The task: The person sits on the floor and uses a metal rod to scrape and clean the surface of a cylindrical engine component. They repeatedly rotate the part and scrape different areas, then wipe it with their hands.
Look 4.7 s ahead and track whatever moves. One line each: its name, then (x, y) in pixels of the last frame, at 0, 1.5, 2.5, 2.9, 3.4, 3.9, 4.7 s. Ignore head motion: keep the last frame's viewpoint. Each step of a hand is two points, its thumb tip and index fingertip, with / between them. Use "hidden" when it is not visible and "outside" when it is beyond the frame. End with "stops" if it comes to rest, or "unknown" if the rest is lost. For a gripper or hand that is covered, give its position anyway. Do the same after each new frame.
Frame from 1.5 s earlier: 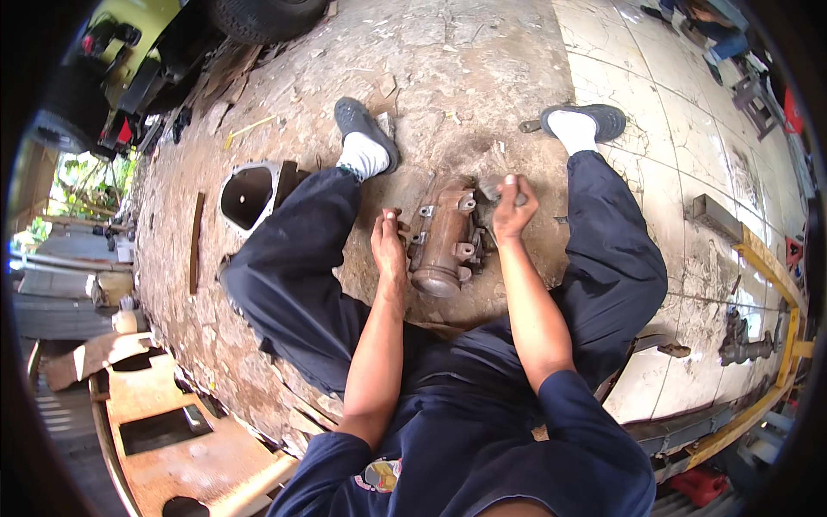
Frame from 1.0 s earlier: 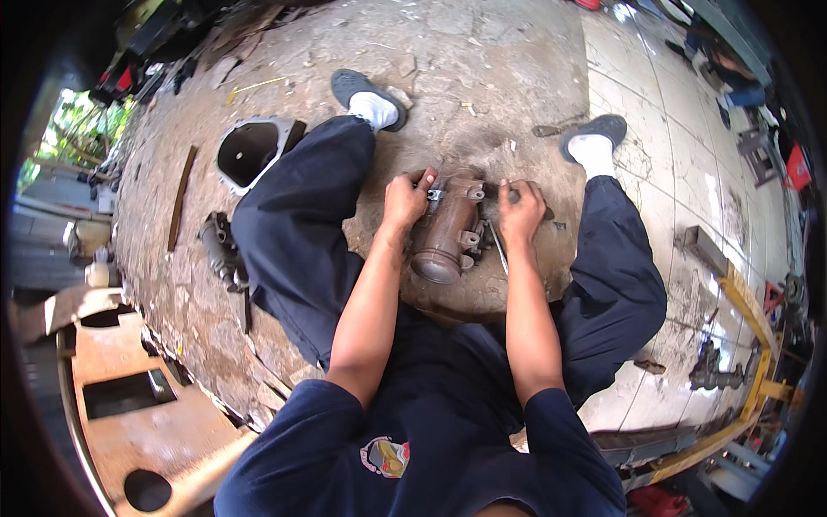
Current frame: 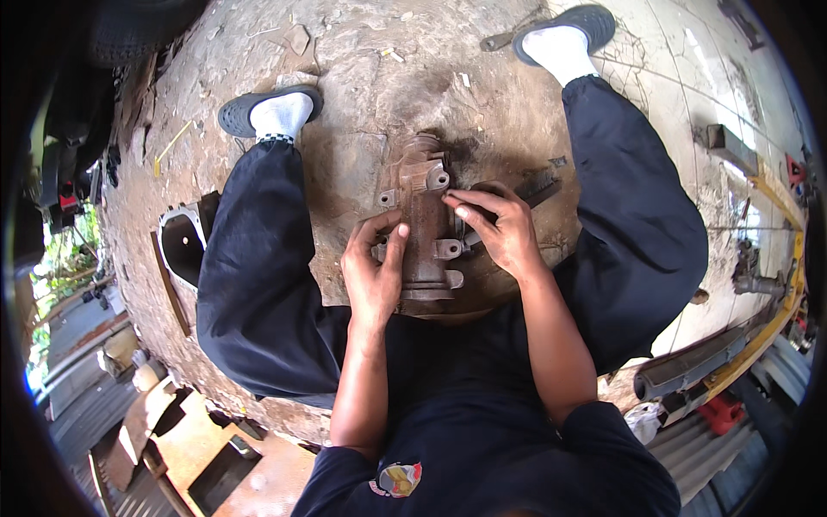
left hand: (403, 225)/(395, 215) (404, 232)/(402, 211) (398, 232)/(392, 208) (396, 230)/(386, 205) stops
right hand: (456, 210)/(452, 193) (443, 227)/(451, 217) (438, 228)/(451, 216) (448, 235)/(461, 232) (434, 228)/(466, 172) (427, 218)/(463, 160) (423, 197)/(450, 149)

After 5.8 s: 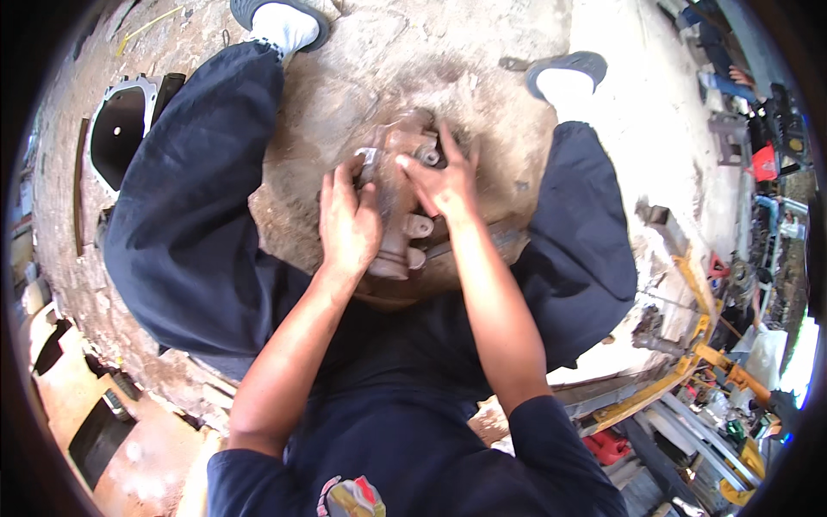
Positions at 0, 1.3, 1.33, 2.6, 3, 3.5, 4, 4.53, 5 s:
left hand: (367, 187)/(356, 162) (366, 193)/(365, 179) (365, 193)/(363, 180) (371, 194)/(369, 180) (367, 194)/(364, 181) (369, 189)/(366, 178) stops
right hand: (391, 168)/(439, 128) (393, 173)/(426, 121) (390, 180)/(422, 126) (386, 149)/(409, 117) (395, 170)/(397, 145) (393, 164)/(389, 146) (405, 127)/(419, 136) (392, 132)/(408, 141) (380, 156)/(394, 156)

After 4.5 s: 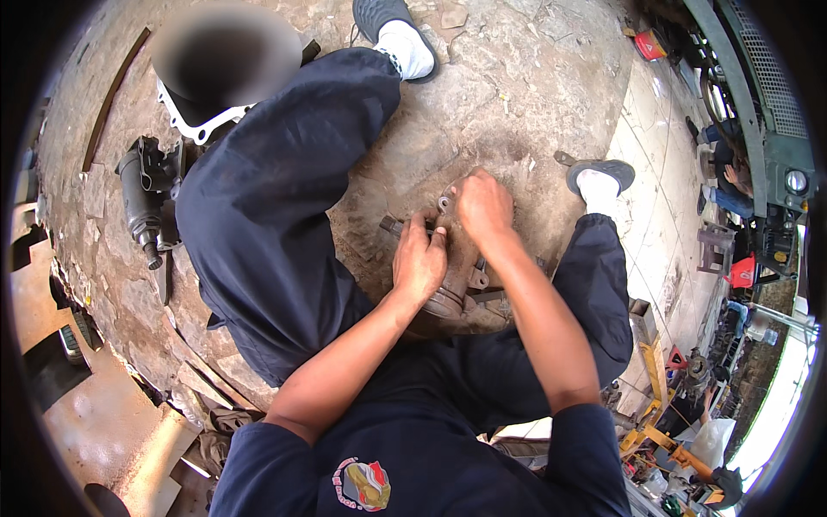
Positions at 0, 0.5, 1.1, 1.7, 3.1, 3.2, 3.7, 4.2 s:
reddish folded sandpaper strip: hidden hidden hidden hidden hidden hidden (453, 172) (410, 244)
left hand: (440, 230)/(430, 213) (435, 230)/(426, 215) (437, 230)/(426, 213) (432, 231)/(425, 212) (429, 227)/(426, 212) (432, 226)/(430, 206) (452, 178)/(448, 178) (411, 242)/(393, 236)
right hand: (462, 187)/(469, 197) (447, 204)/(454, 207) (459, 176)/(464, 190) (457, 182)/(462, 188) (444, 212)/(443, 201) (446, 203)/(445, 191) (443, 216)/(464, 190) (476, 213)/(479, 198)

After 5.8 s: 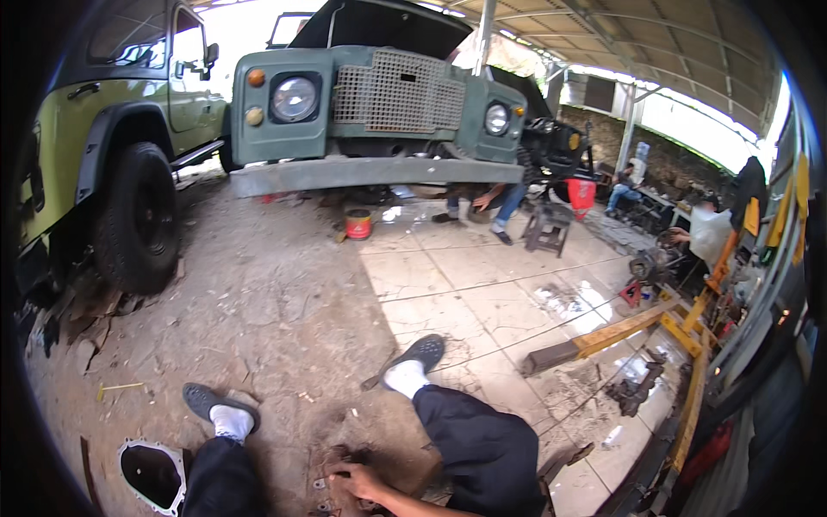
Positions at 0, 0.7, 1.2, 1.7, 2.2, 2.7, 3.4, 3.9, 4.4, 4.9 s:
reddish folded sandpaper strip: hidden outside (329, 498) (329, 495) (329, 487) (321, 470) (326, 481) (322, 473) (327, 467) (331, 473)
left hand: (338, 514)/outside outside (331, 494)/(323, 500) (329, 488)/(319, 493) (328, 484)/(318, 494) (325, 471)/(310, 480) (327, 477)/(315, 487) (324, 472)/(314, 483) (331, 468)/(318, 478) (333, 476)/(318, 484)
right hand: (330, 476)/(329, 467) (333, 473)/(331, 467) (336, 474)/(333, 469) (338, 472)/(334, 467) (337, 471)/(333, 467) (335, 470)/(332, 466) (338, 470)/(334, 466) (337, 469)/(333, 466) (339, 468)/(333, 463) (350, 466)/(343, 451)

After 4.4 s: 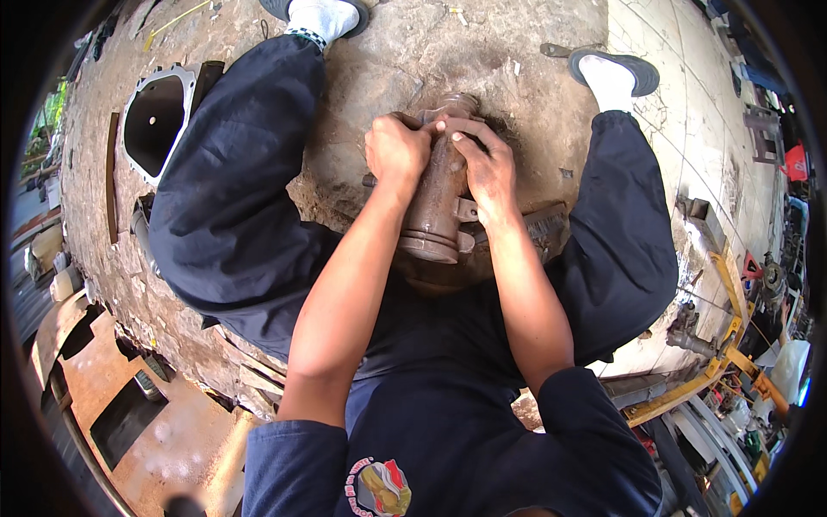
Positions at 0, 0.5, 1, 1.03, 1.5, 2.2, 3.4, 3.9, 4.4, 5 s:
reddish folded sandpaper strip: (438, 127) (437, 137) (446, 156) (445, 158) (441, 142) (434, 121) (437, 117) (445, 111) (441, 113) (435, 109)
left hand: (442, 132)/(414, 136) (438, 143)/(409, 144) (441, 161)/(416, 159) (439, 161)/(417, 155) (450, 160)/(437, 141) (433, 133)/(431, 119) (430, 133)/(431, 118) (442, 118)/(444, 108) (440, 118)/(438, 108) (437, 113)/(431, 115)
right hand: (457, 137)/(452, 127) (473, 143)/(476, 117) (471, 139)/(478, 115) (471, 139)/(477, 115) (467, 147)/(470, 121) (480, 134)/(498, 111) (480, 119)/(482, 114) (484, 121)/(485, 111) (482, 122)/(484, 111) (479, 123)/(477, 114)

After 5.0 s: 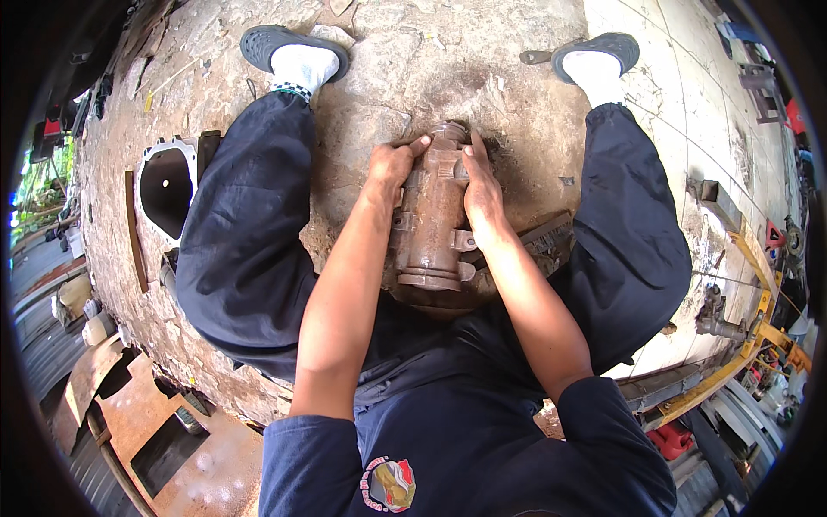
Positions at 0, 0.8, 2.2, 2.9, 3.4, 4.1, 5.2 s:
left hand: (428, 142)/(425, 144) (425, 141)/(420, 151) (416, 148)/(419, 151) (426, 147)/(421, 149) (423, 151)/(421, 141) (424, 147)/(419, 144) (418, 156)/(426, 149)

